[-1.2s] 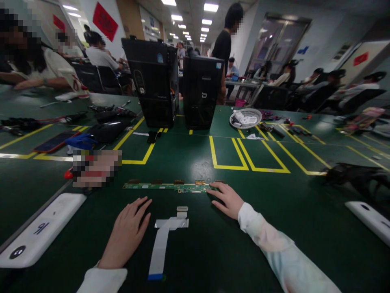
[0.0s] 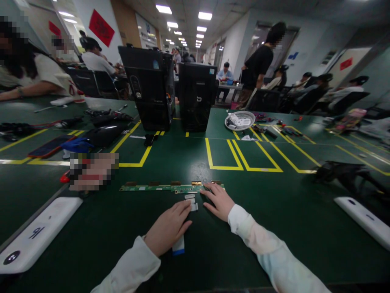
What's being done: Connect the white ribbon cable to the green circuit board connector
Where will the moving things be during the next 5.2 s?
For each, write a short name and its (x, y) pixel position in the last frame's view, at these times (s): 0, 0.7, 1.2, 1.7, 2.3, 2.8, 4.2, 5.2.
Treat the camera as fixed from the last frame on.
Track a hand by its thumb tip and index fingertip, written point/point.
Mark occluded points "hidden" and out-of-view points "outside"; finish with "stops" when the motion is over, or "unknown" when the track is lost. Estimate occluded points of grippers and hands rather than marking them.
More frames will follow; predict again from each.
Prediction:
long green circuit board: (173, 188) (172, 187) (173, 187) (173, 186) (173, 188) (170, 187) (268, 213) (314, 205)
white ribbon cable: (181, 226) (180, 222) (180, 217) (180, 215) (179, 216) (179, 216) (262, 237) (291, 198)
left hand: (191, 222)/(195, 207) (194, 220)/(197, 201) (197, 218)/(198, 199) (201, 217)/(197, 199) (167, 216)/(169, 202) (144, 218)/(144, 202) stops
right hand: (205, 203)/(200, 192) (205, 203)/(200, 191) (205, 203)/(199, 192) (205, 204)/(200, 192) (205, 204)/(200, 191) (204, 204)/(198, 192) (287, 252)/(277, 231) (306, 212)/(314, 210)

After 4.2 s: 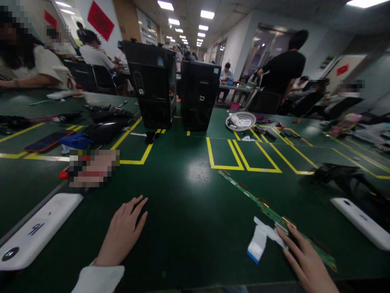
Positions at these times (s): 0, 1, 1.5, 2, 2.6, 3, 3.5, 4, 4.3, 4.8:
long green circuit board: (269, 212) (313, 205) (305, 193) (304, 193) (310, 197) stops
white ribbon cable: (261, 235) (289, 198) (287, 191) (288, 196) (258, 191) (209, 193) (160, 228) (154, 235) stops
right hand: (285, 250)/(276, 230) (303, 211)/(310, 210) (296, 200)/(301, 196) (299, 201)/(299, 197) (270, 199)/(269, 190) (222, 195)/(217, 187) (181, 224)/(171, 211) (176, 233)/(166, 217) (202, 199)/(198, 184) (290, 182)/(301, 184)

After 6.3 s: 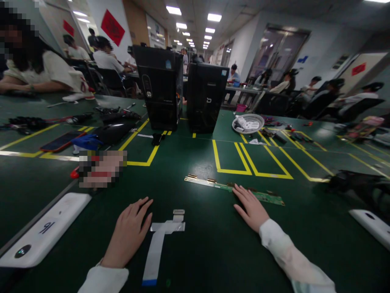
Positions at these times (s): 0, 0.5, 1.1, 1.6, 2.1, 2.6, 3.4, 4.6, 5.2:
long green circuit board: (233, 189) (190, 186) (189, 186) (184, 192) stops
white ribbon cable: (159, 239) (159, 239) (159, 239) (165, 248) (183, 225) stops
left hand: (151, 215)/(151, 201) (151, 215)/(151, 200) (151, 215)/(152, 201) (177, 239)/(186, 221) (205, 232)/(203, 210) (207, 230)/(205, 209) (206, 228)/(205, 207) (209, 226)/(205, 205) (211, 226)/(205, 204)
right hand: (235, 204)/(232, 190) (191, 203)/(191, 187) (216, 198)/(211, 186) (208, 212)/(206, 196) (209, 212)/(205, 196) (209, 211)/(204, 196) (211, 209)/(204, 196) stops

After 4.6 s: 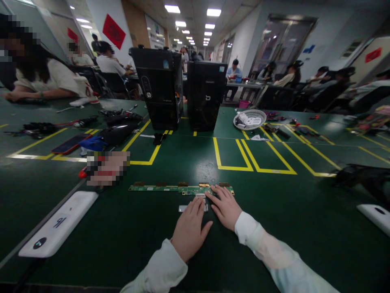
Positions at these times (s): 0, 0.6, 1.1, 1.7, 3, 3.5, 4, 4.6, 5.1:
long green circuit board: (182, 190) (183, 190) (183, 190) (182, 190) (266, 208) (328, 224) (329, 200) stops
white ribbon cable: (186, 220) (186, 220) (186, 219) (187, 218) (261, 236) (303, 226) (303, 192) stops
left hand: (210, 221)/(206, 201) (212, 221)/(206, 201) (208, 216)/(208, 201) (158, 220)/(160, 205) stops
right hand: (214, 205)/(205, 193) (214, 205)/(205, 193) (214, 205)/(205, 193) (212, 206)/(204, 196) (282, 246)/(273, 226) (329, 251)/(326, 236) (319, 206)/(325, 204) (319, 201)/(323, 204) (318, 206)/(324, 203)

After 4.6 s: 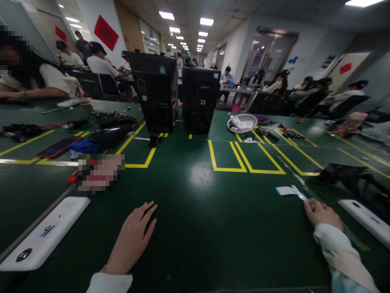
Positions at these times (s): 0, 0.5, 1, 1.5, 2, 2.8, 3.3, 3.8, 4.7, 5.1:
long green circuit board: (314, 196) (313, 195) (313, 196) (313, 196) (313, 196) (313, 196) (312, 194) (304, 198) (226, 183) (193, 186)
white ribbon cable: (291, 190) (291, 189) (291, 194) (231, 182) (155, 236) (152, 241) stops
left hand: (155, 222)/(156, 205) (155, 221)/(156, 205) (155, 222)/(156, 205) (155, 220)/(157, 205) (139, 214)/(139, 202) stops
right hand: (305, 198)/(309, 201) (305, 203)/(310, 200) (305, 201)/(309, 202) (245, 188)/(241, 182) (178, 231)/(171, 217) (237, 177)/(241, 168) (295, 186)/(301, 187) (293, 201)/(295, 198) (227, 201)/(225, 188) (196, 208)/(195, 192)

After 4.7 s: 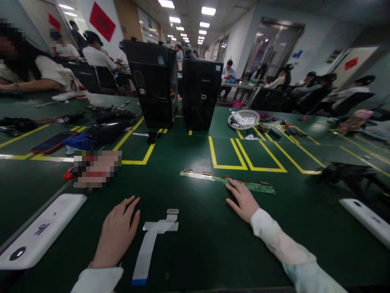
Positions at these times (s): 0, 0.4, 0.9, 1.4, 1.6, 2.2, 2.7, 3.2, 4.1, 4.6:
long green circuit board: (227, 181) (193, 184) (190, 185) (189, 186) stops
white ribbon cable: (151, 238) (151, 238) (151, 238) (154, 238) (169, 234) (189, 221) stops
left hand: (138, 212)/(137, 199) (138, 211)/(136, 200) (139, 212)/(139, 199) (171, 237)/(179, 219) (189, 236)/(194, 217) (214, 227)/(209, 204) (215, 227)/(210, 204) (216, 226)/(210, 204) (217, 224)/(210, 203) (211, 219)/(211, 202)
right hand: (227, 199)/(225, 186) (195, 206)/(194, 189) (198, 204)/(195, 187) (217, 200)/(213, 187) (213, 204)/(210, 189) (212, 205)/(209, 191) stops

